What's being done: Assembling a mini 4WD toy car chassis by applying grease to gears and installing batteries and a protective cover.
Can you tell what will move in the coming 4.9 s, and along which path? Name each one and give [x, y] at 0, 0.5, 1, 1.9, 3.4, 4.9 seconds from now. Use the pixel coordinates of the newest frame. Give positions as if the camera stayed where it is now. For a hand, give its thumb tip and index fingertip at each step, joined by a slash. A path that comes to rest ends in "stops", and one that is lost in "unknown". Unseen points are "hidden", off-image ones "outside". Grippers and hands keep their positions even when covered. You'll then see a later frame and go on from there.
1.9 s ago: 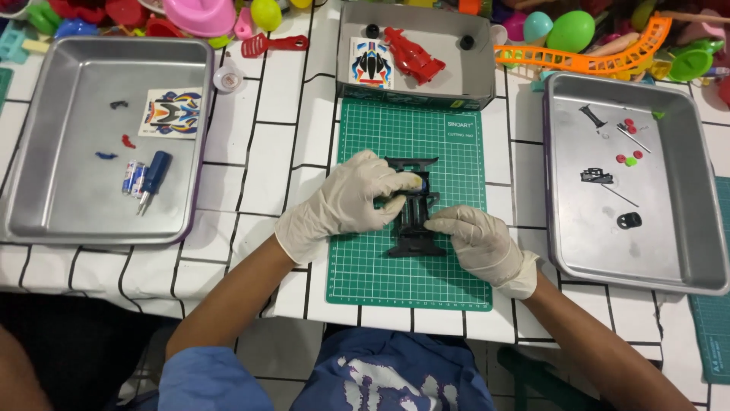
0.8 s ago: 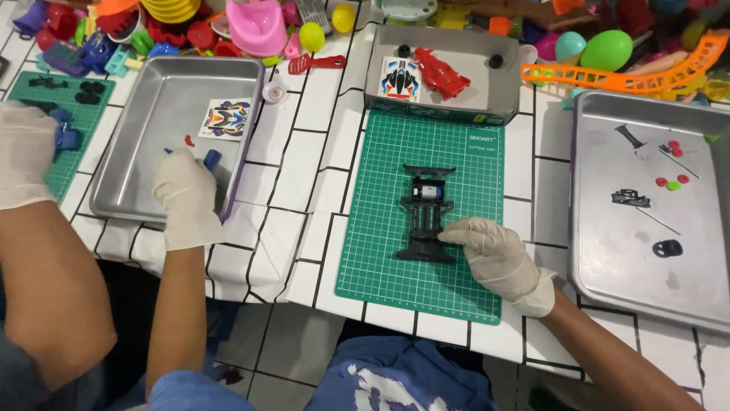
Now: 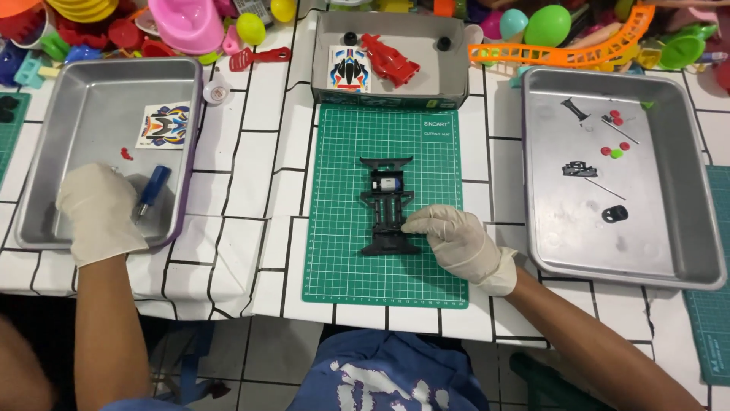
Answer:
blue and white AA battery: hidden [341, 178] [441, 194] [402, 212] [399, 211] [395, 217]
blue and white AA battery: hidden [324, 157] [381, 162] hidden hidden hidden
left hand: [117, 163]/[97, 173] [344, 168]/[345, 153] [398, 173]/[407, 159] [385, 252]/[357, 251] [380, 243]/[362, 252] [381, 247]/[365, 253]
right hand: [424, 231]/[408, 224] [425, 210]/[416, 200] [448, 198]/[448, 183] [399, 196]/[406, 187] [392, 201]/[399, 190] [388, 210]/[390, 193]

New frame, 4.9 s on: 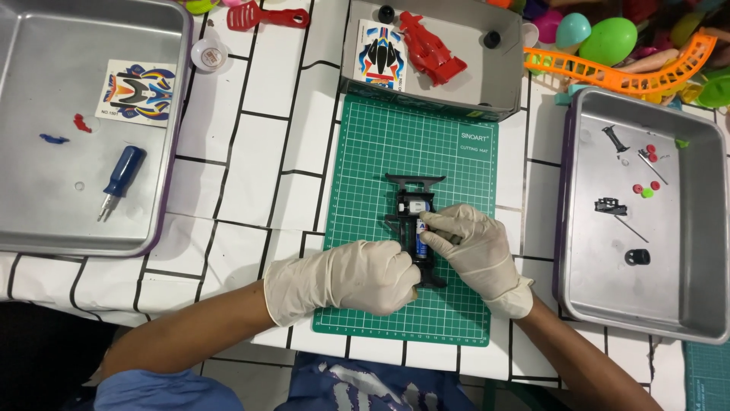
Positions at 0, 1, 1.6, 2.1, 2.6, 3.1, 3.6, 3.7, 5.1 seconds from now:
black toy car chassis: [413, 229] [415, 227] [417, 231] [416, 232] [416, 240] [428, 220] [426, 225] [426, 223] [434, 226]
blue and white AA battery: [421, 237] [421, 237] [426, 240] [422, 241] [422, 240] [443, 222] [441, 223] [438, 220] [444, 220]
blue and white AA battery: hidden hidden hidden hidden hidden [379, 199] hidden hidden [425, 196]
left hand: [418, 286]/[395, 287] [421, 288]/[396, 285] [416, 283]/[397, 288] [418, 285]/[399, 290] [425, 230]/[395, 231] [409, 222]/[373, 209] [416, 248]/[388, 227] [416, 248]/[390, 225] [430, 219]/[410, 216]
right hand: [418, 233]/[421, 212] [417, 233]/[423, 215] [436, 226]/[432, 223] [424, 231]/[425, 221] [422, 236]/[430, 214] [438, 225]/[434, 208] [438, 224]/[433, 206] [437, 224]/[434, 211] [440, 225]/[439, 215]

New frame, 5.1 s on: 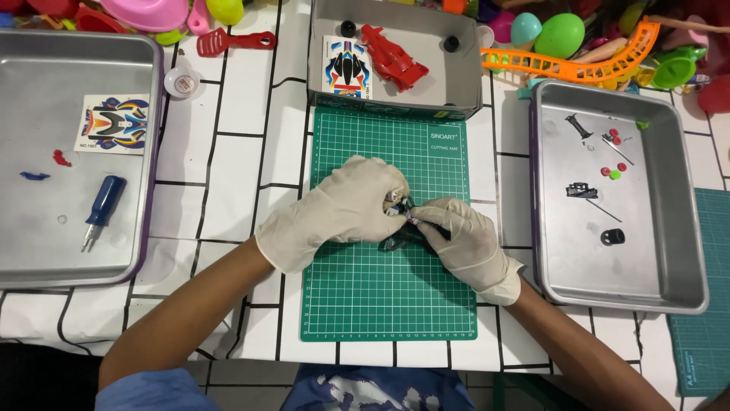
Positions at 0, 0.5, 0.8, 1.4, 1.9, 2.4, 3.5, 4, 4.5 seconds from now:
blue and white AA battery: [395, 196] [411, 185] [402, 186] [395, 184] [391, 186] [361, 165] [417, 186] [487, 157] [485, 175]
left hand: [402, 218]/[382, 216] [396, 218]/[394, 212] [388, 214]/[391, 216] [388, 217]/[387, 215] [393, 217]/[385, 211] [390, 188]/[361, 187] [417, 196]/[434, 146] [374, 171]/[382, 134] [386, 179]/[385, 144]
right hand: [415, 224]/[412, 214] [421, 221]/[416, 213] [412, 224]/[409, 203] [414, 225]/[409, 212] [410, 224]/[406, 211] [446, 204]/[434, 193] [416, 197]/[421, 175] [499, 163]/[504, 146] [500, 161]/[499, 147]

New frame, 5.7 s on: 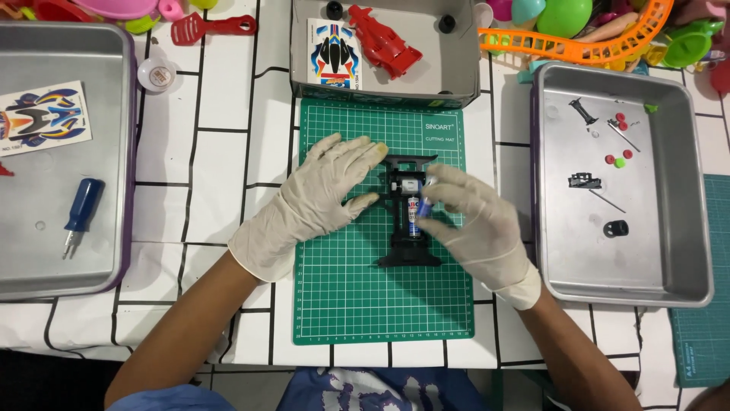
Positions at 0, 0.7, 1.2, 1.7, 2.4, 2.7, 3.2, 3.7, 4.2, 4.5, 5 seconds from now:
black toy car chassis: [407, 211] [407, 211] [407, 211] [407, 211] [407, 211] [407, 211] [407, 211] [407, 211] [408, 205] [399, 202] [392, 202]
blue and white AA battery: [413, 217] [413, 217] [413, 217] [413, 217] [413, 217] [413, 217] [413, 217] [413, 217] [413, 217] [409, 207] [403, 193]
blue and white AA battery: [427, 198] [404, 216] [407, 215] [444, 181] [524, 174] [508, 158] [457, 181] [397, 216] [401, 209] [401, 214] [405, 204]
left hand: [382, 200]/[385, 150] [383, 198]/[384, 146] [381, 198]/[386, 148] [384, 198]/[386, 148] [378, 196]/[382, 149] [375, 197]/[383, 148] [378, 195]/[384, 147] [383, 196]/[385, 145] [378, 192]/[374, 162] [362, 200]/[340, 181] [372, 177]/[362, 158]
right hand: [408, 220]/[422, 190] [409, 211]/[402, 193] [410, 208]/[408, 185] [458, 172]/[465, 155] [526, 178]/[545, 183] [512, 173]/[519, 175] [468, 199]/[471, 188] [414, 223]/[413, 214] [404, 237]/[403, 224] [408, 258]/[425, 230] [437, 210]/[428, 194]

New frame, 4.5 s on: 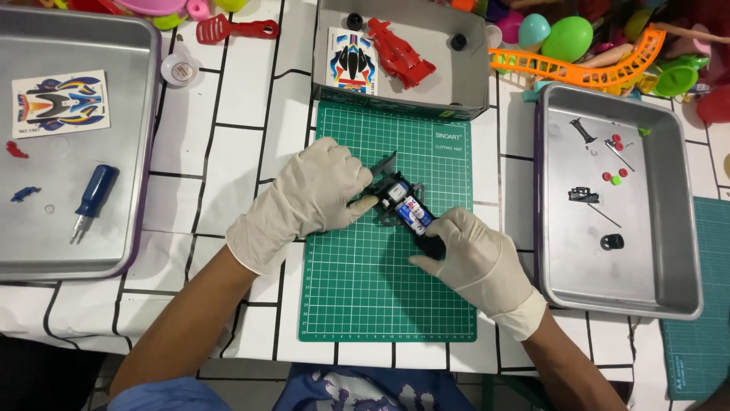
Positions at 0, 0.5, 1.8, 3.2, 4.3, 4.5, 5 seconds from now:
black toy car chassis: [408, 208] [404, 207] [401, 211] [399, 217] [396, 218] stops
blue and white AA battery: [419, 212] [421, 200] [400, 209] [397, 215] [391, 216] stops
left hand: [373, 203]/[354, 184] [388, 179]/[379, 162] [400, 180]/[406, 185] [398, 187]/[399, 189] stops
right hand: [415, 263]/[433, 236] [446, 216]/[438, 201] [412, 202]/[420, 176] [407, 207]/[412, 193] [402, 208]/[411, 193] stops

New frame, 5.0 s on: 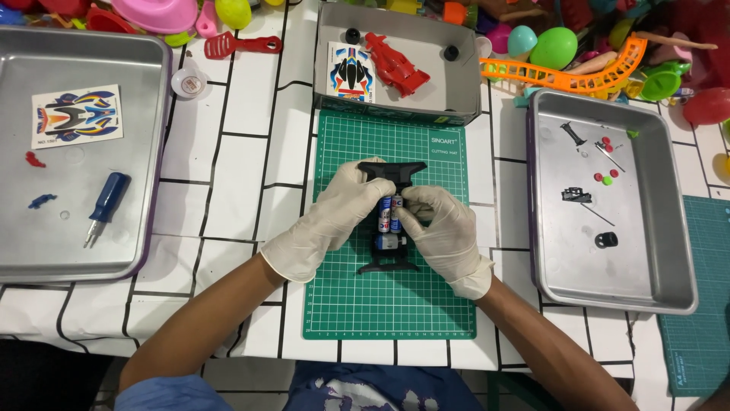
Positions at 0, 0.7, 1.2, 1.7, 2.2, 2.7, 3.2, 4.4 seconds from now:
black toy car chassis: [390, 217] [392, 219] [394, 221] [395, 221] [403, 208] [399, 213] stops
blue and white AA battery: [384, 215] [386, 215] [389, 217] [391, 216] [399, 208] [393, 213] stops
blue and white AA battery: [396, 213] [398, 215] [399, 217] [402, 216] [409, 204] [404, 209] stops
left hand: [391, 191]/[397, 189] [384, 198]/[400, 196] [389, 198]/[407, 181] [387, 201]/[401, 188] [397, 188]/[400, 180] [397, 187]/[398, 175] [396, 191]/[397, 172] [397, 189]/[400, 165]
right hand: [396, 207]/[403, 191] [397, 209]/[400, 193] [398, 211]/[403, 195] [403, 211]/[405, 196] [402, 215]/[409, 197] [390, 213]/[397, 203] [387, 215]/[396, 206] [393, 214]/[404, 204]

